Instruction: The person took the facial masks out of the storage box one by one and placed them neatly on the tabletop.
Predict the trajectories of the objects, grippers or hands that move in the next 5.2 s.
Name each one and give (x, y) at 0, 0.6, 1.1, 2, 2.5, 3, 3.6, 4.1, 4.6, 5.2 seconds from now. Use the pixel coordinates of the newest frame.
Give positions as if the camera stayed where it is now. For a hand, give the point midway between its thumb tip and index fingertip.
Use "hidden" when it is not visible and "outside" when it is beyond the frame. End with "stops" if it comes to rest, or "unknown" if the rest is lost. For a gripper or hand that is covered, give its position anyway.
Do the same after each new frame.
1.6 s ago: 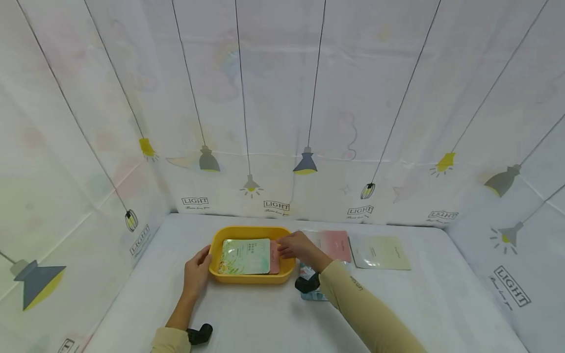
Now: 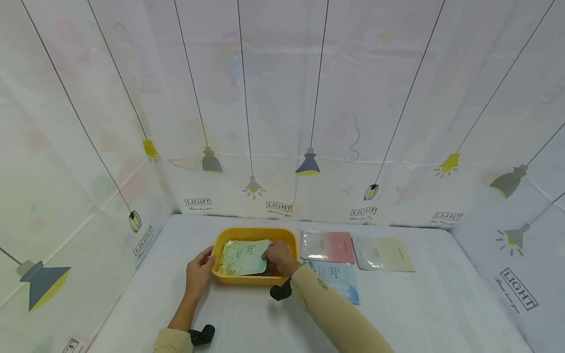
green floral facial mask packet: (245, 258) (246, 252) (258, 245) (296, 249) (332, 258) (369, 271) (389, 285) (387, 291) (381, 289) (381, 289)
right hand: (270, 252) (272, 245) (284, 237) (323, 240) (362, 249) (399, 264) (417, 277) (417, 285) (418, 282) (382, 257)

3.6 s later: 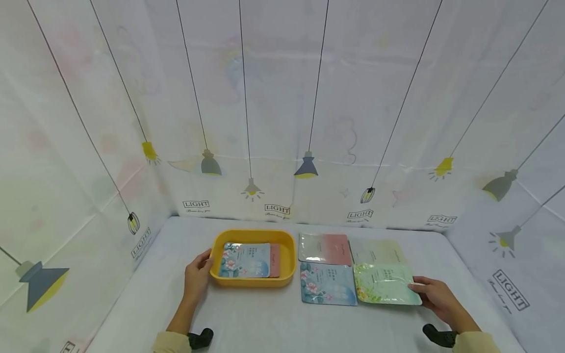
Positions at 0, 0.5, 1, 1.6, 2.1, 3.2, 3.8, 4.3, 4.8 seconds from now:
right hand: (413, 278) (412, 286) (414, 284) (378, 259) (350, 244) (298, 235) (280, 240) (274, 252) (272, 255)

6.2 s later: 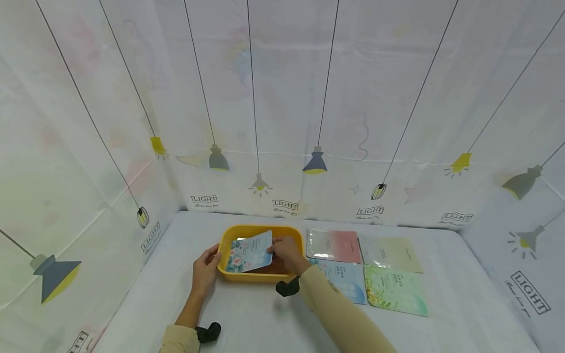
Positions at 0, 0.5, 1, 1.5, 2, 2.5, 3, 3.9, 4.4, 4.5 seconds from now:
blue floral facial mask packet: (250, 252) (256, 248) (265, 252) (297, 258) (329, 284) (339, 315) (339, 327) (332, 331) stops
right hand: (276, 245) (283, 241) (298, 246) (329, 253) (360, 280) (368, 311) (369, 325) (375, 286) (358, 252) (353, 248)

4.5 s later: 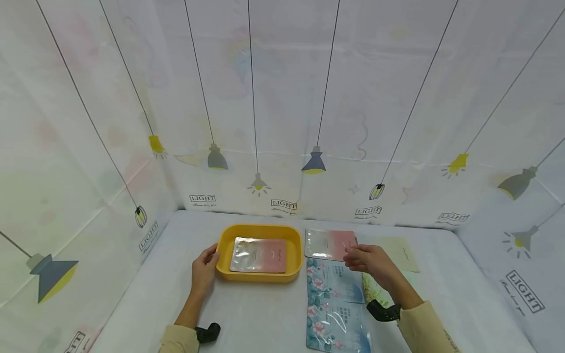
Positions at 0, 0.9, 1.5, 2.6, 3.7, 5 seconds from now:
right hand: (351, 248) (314, 228) (294, 235) (281, 253) (277, 248) (281, 241)

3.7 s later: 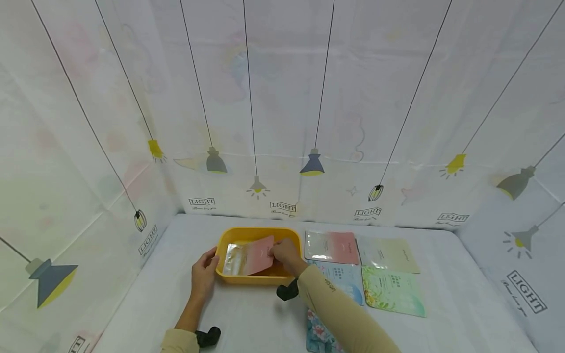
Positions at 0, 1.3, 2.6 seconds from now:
pink and silver facial mask packet: (249, 257) (253, 252) (299, 253)
right hand: (276, 251) (280, 243) (330, 247)

